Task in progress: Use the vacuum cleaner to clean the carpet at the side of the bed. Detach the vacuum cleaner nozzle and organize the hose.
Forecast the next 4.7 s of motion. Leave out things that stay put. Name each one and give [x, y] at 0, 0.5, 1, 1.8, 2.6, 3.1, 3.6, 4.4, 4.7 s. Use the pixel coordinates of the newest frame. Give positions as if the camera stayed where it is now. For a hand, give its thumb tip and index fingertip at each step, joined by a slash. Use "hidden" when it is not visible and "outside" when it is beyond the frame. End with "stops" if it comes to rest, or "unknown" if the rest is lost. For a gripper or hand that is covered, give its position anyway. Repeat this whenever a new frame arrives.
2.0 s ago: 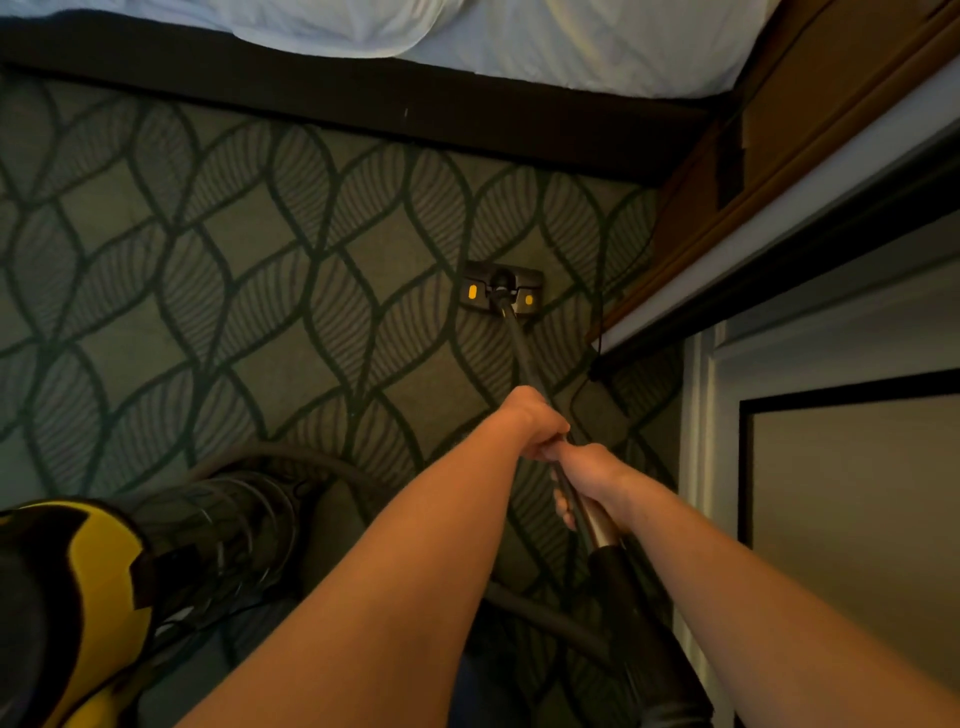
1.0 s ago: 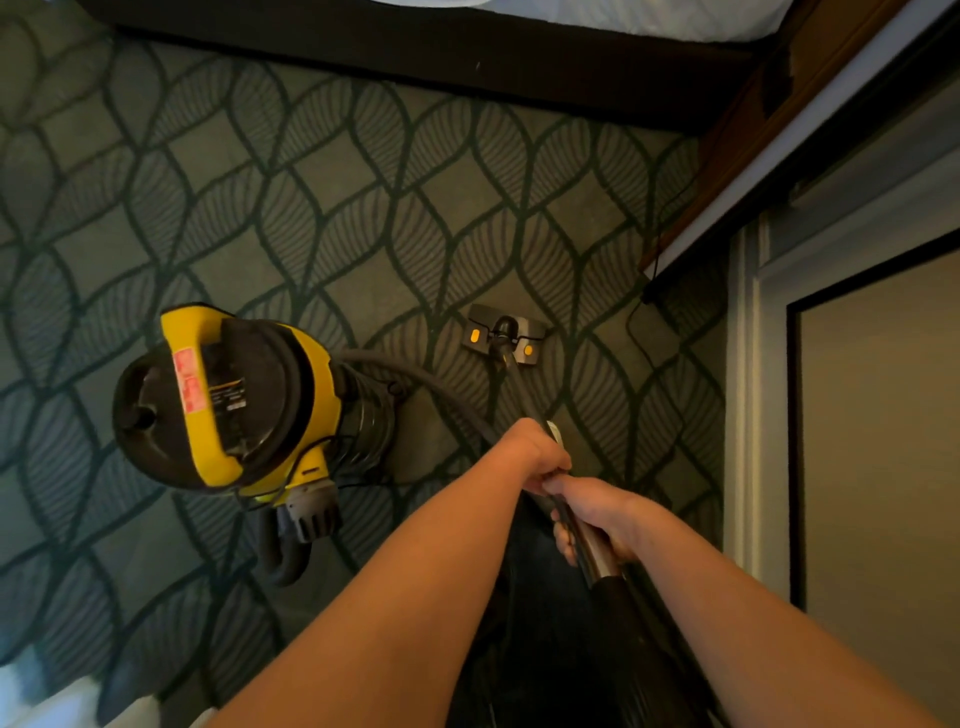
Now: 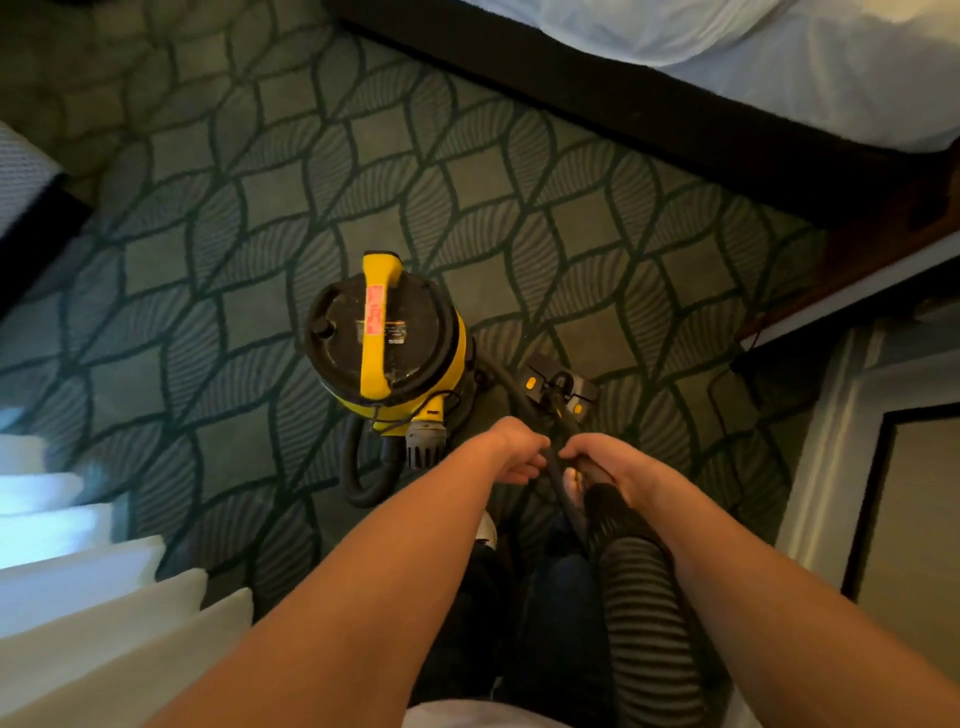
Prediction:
yellow and black vacuum canister: [390, 345] [390, 345] [390, 345] [390, 345] [425, 339] [410, 344] [407, 339] [399, 335] [403, 327]
metal vacuum wand with floor nozzle: [579, 450] [513, 428] [520, 396] [545, 203] [471, 218] [453, 218] [446, 213] [446, 221] [452, 225]
black ribbed vacuum hose: [648, 630] [524, 571] [492, 554] [678, 379] [605, 325] [586, 328] [574, 321] [583, 327] [601, 325]
left hand: [543, 436]/[542, 448] [419, 426]/[426, 435] [488, 363]/[489, 376] [543, 217]/[553, 215] [415, 244]/[399, 241] [401, 259]/[385, 253] [401, 256]/[388, 262] [401, 256]/[386, 270] [400, 255]/[386, 258]
right hand: [559, 462]/[563, 472] [496, 445]/[499, 447] [493, 411]/[476, 415] [545, 250]/[550, 256] [479, 244]/[487, 257] [461, 244]/[469, 257] [457, 245]/[463, 248] [455, 246]/[465, 253] [462, 248]/[474, 262]

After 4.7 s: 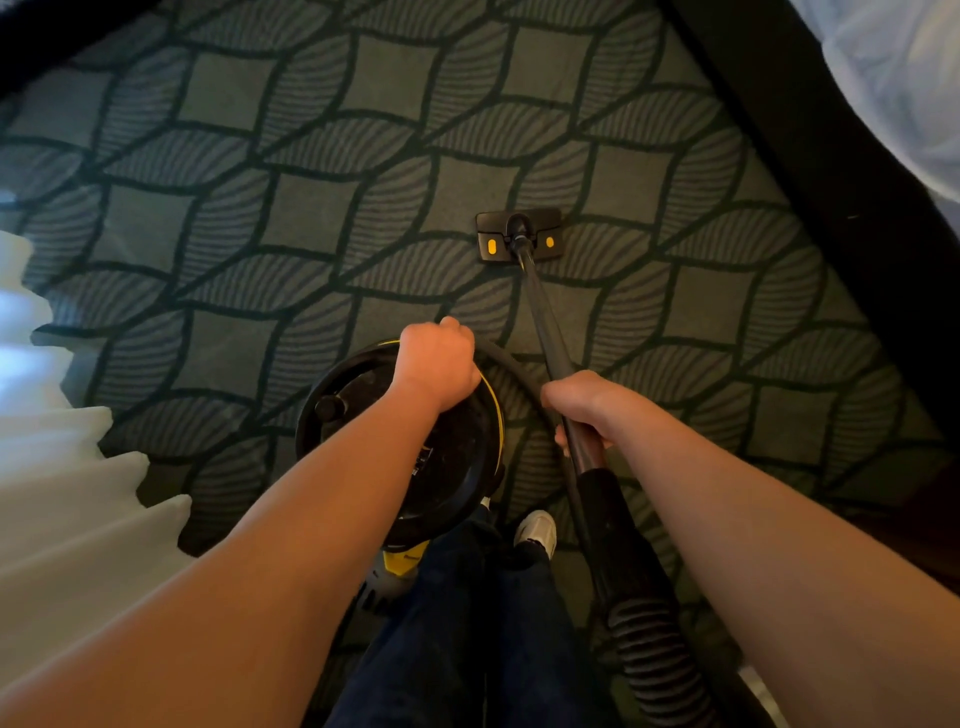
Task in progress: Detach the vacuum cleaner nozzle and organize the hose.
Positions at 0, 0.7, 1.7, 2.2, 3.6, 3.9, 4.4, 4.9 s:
yellow and black vacuum canister: [425, 453] [388, 420] [354, 292] [354, 292] [351, 484] [366, 463] [373, 461] [375, 476]
metal vacuum wand with floor nozzle: [554, 353] [643, 320] [320, 20] [213, 68] [129, 548] [182, 557] [234, 561] [176, 621]
black ribbed vacuum hose: [657, 660] [656, 399] [553, 79] outside [144, 433] [182, 432] [225, 437] [192, 534]
left hand: [470, 350]/[452, 337] [476, 348]/[456, 326] [385, 45]/[406, 57] [264, 43]/[282, 72] [277, 510]/[312, 533] [326, 462]/[375, 499] [370, 463]/[403, 480] [338, 489]/[383, 470]
right hand: [548, 398]/[553, 412] [663, 388]/[675, 399] [477, 54]/[483, 56] outside [114, 455]/[101, 447] [174, 487]/[164, 480] [233, 493]/[213, 487] [158, 554]/[137, 541]

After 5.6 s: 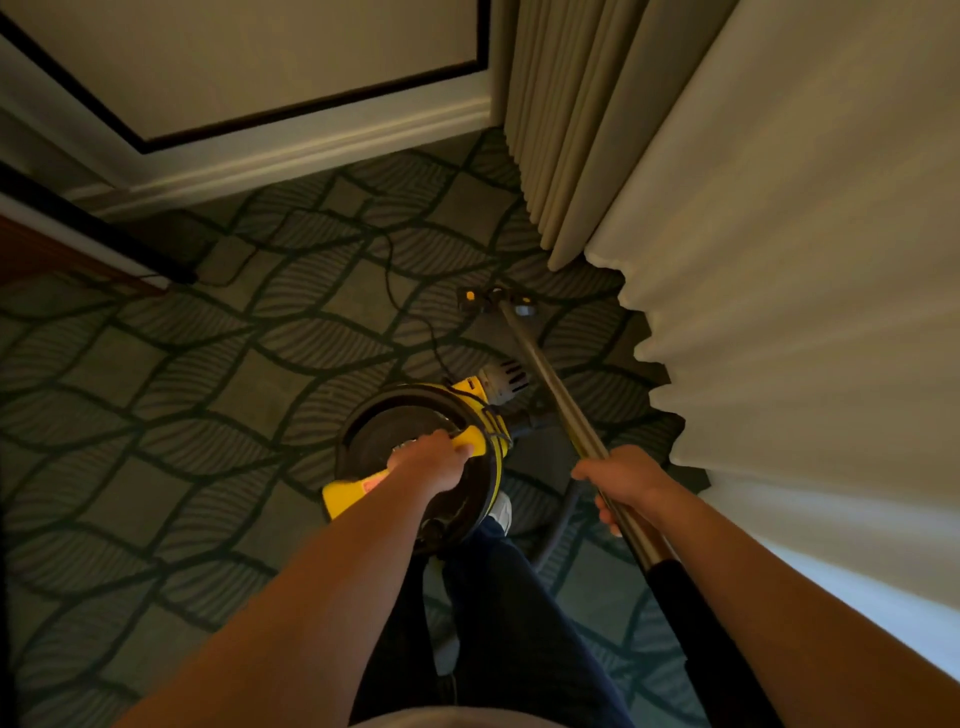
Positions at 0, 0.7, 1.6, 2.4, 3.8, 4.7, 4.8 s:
yellow and black vacuum canister: [420, 458] [343, 363] [282, 236] [260, 139] [374, 69] [369, 101] [369, 101]
metal vacuum wand with floor nozzle: [570, 413] [459, 346] [377, 227] [361, 103] outside outside outside
black ribbed vacuum hose: [561, 518] [416, 530] [228, 393] [268, 225] [445, 82] outside outside
left hand: [468, 443]/[440, 444] [379, 392]/[371, 377] [291, 246]/[303, 242] [275, 110]/[275, 116] [400, 23]/[396, 33] outside outside
right hand: [575, 477]/[590, 487] [440, 402]/[449, 419] [341, 269]/[336, 285] [336, 141]/[342, 158] [474, 20]/[487, 39] outside outside

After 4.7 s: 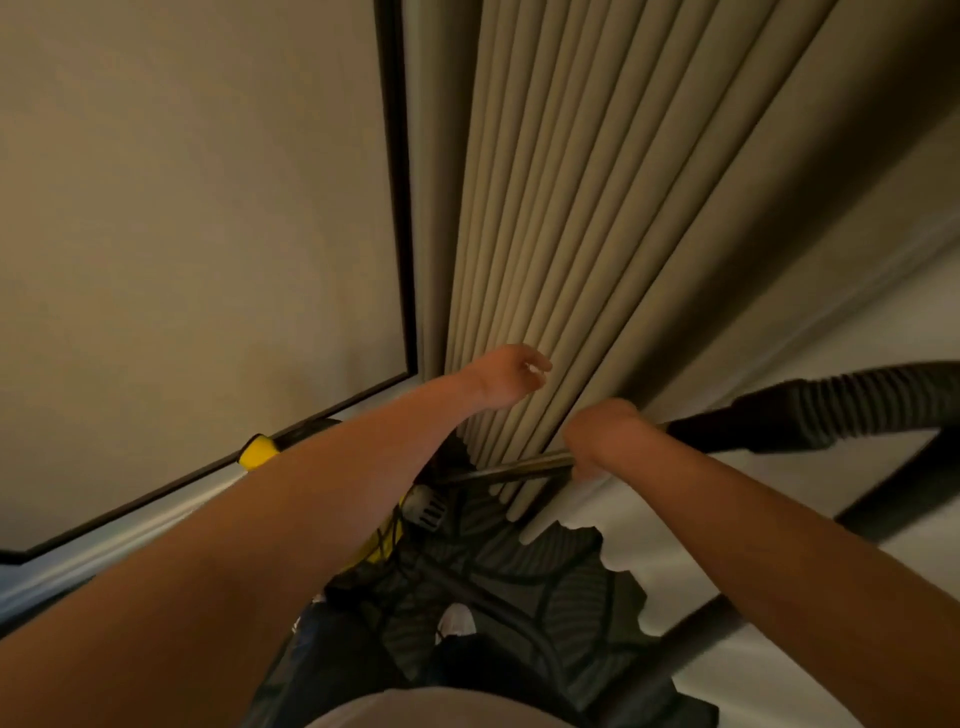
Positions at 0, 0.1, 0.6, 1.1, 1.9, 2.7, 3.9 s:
metal vacuum wand with floor nozzle: [540, 465] [555, 468] [539, 477] [502, 422] [420, 350] [412, 292] [451, 280]
black ribbed vacuum hose: [900, 488] [909, 431] [779, 361] [733, 345] [545, 245] [507, 202] [545, 212]
left hand: [544, 376]/[548, 371] [559, 371]/[563, 365] [623, 418]/[658, 392] [531, 382]/[554, 355] [430, 269]/[422, 233] [423, 219]/[406, 198] [464, 191]/[454, 196]
right hand: [567, 468]/[584, 455] [574, 467]/[590, 451] [540, 448]/[553, 424] [455, 460]/[483, 469] [407, 302]/[419, 294] [403, 255]/[408, 244] [451, 222]/[466, 223]

